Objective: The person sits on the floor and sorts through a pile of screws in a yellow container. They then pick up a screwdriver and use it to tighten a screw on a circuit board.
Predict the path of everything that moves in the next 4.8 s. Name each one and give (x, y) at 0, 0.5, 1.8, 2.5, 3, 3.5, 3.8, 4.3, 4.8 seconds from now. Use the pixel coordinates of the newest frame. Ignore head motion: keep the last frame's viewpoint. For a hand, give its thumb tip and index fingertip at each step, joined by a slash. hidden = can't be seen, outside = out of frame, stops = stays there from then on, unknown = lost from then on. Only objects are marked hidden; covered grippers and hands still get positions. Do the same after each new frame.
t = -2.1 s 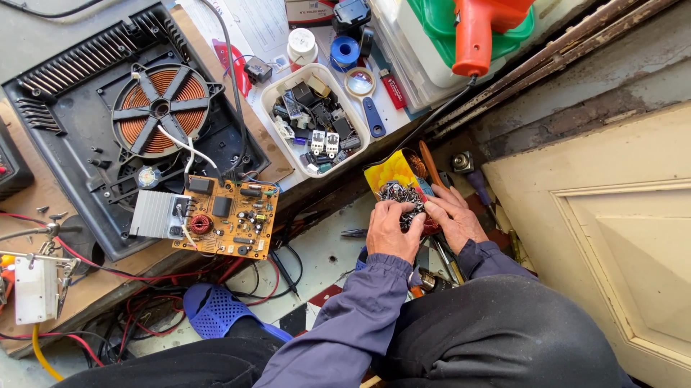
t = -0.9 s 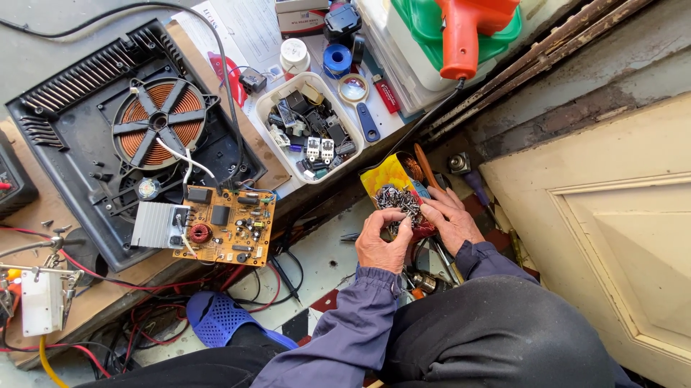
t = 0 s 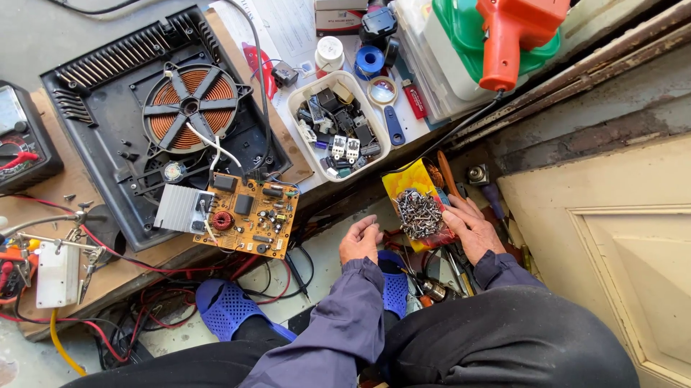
left hand: (378, 227)/(374, 217) (389, 221)/(389, 214) (435, 235)/(439, 230) (443, 235)/(445, 228) (440, 244)/(442, 242) (427, 232)/(428, 229) (426, 214)/(432, 212) (437, 224)/(440, 223) (431, 216)/(434, 214)

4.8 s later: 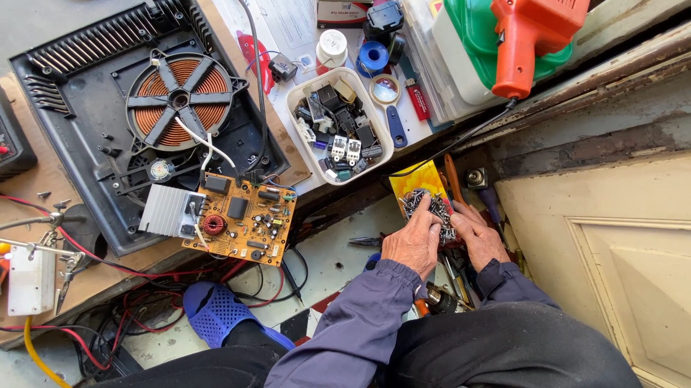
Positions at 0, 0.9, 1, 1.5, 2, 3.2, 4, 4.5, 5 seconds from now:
left hand: (436, 225)/(438, 223) (402, 239)/(397, 225) (406, 239)/(402, 226) (414, 240)/(408, 231) (416, 238)/(412, 236) (426, 238)/(420, 223) (429, 244)/(433, 223) (428, 232)/(426, 209) (429, 237)/(429, 225)

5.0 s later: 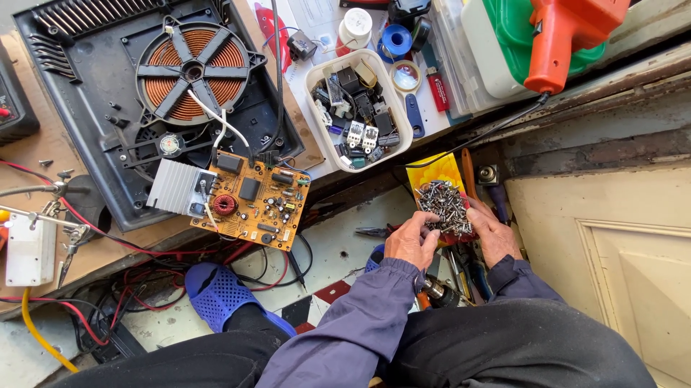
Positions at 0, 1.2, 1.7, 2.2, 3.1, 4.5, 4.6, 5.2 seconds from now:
yellow container with screws and tools: (439, 197) (438, 198) (436, 198) (434, 198) (435, 199) (426, 196) (425, 196) (414, 202)
small metal screw: hidden hidden hidden hidden (434, 211) (459, 229) (458, 229) hidden
left hand: (436, 234)/(436, 221) (437, 215)/(435, 202) (438, 214)/(435, 200) (437, 214)/(432, 203) (433, 206)/(431, 200) (458, 237)/(452, 216) (458, 237)/(452, 215) (379, 213)/(385, 210)
right hand: (467, 211)/(464, 200) (466, 211)/(463, 199) (467, 211)/(463, 198) (466, 212)/(462, 201) (469, 216)/(464, 205) (466, 216)/(460, 206) (466, 217)/(460, 207) (448, 222)/(445, 211)

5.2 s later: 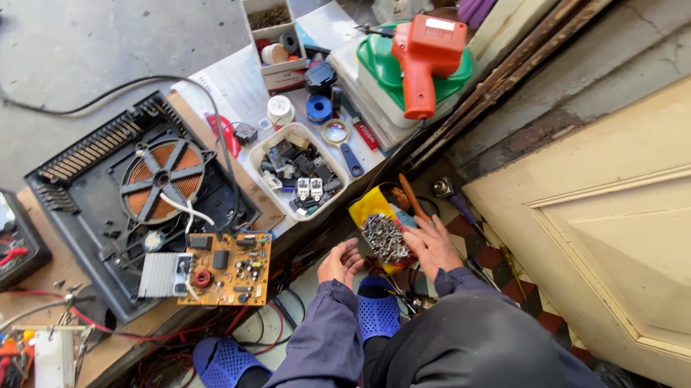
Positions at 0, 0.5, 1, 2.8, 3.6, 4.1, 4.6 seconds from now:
purple-handled screwdriver: (462, 207) (462, 207) (462, 207) (462, 207) (475, 241) (426, 289) (426, 289)
left hand: (346, 245)/(354, 241) (348, 251)/(347, 259) (351, 246)/(348, 262) (130, 229)/(143, 211) (145, 224)/(158, 215) (168, 214)/(175, 205) (175, 212)/(181, 202)
right hand: (406, 236)/(405, 227) (376, 253)/(386, 236) (409, 276)/(408, 259) (503, 307)/(492, 288) (490, 278)/(493, 275) (511, 289)/(527, 283) (467, 296)/(474, 281)

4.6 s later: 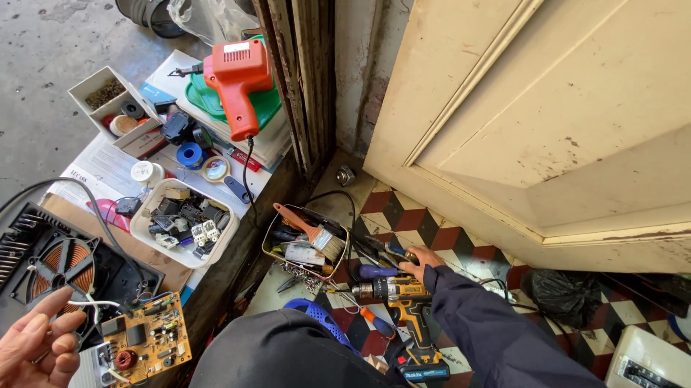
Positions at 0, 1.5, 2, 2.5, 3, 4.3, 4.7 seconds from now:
yellow container with screws and tools: (304, 246) (304, 246) (304, 246) (308, 247) (369, 224) (435, 237) (435, 237)
left hand: (48, 314)/(61, 300) (47, 332)/(68, 304) (16, 347)/(55, 313) outside/(15, 337) outside/(34, 318) (26, 350)/(77, 319) (83, 279)/(115, 271)
right hand: (400, 264)/(407, 247) (384, 264)/(393, 253) (357, 242)/(364, 244) (338, 263)/(348, 262) (404, 241)/(403, 243) (487, 233)/(485, 235) (109, 227)/(107, 218)

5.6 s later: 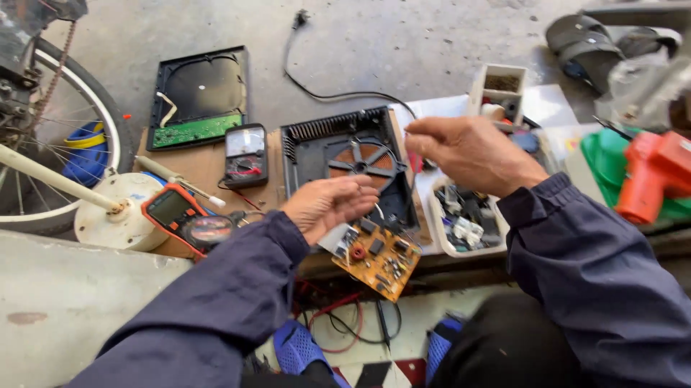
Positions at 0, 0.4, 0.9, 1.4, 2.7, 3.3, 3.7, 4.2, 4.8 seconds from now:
orange and dark blue screwdriver: outside outside outside outside hidden (441, 345) (440, 337) stops
left hand: (356, 183)/(368, 178) (368, 174)/(366, 176) (404, 213)/(400, 205) (383, 198)/(382, 193) (391, 314)/(397, 316) (353, 310)/(363, 308) (354, 304)/(364, 306) stops
right hand: (414, 138)/(401, 128) (576, 278)/(565, 267) outside/(538, 374) outside unknown

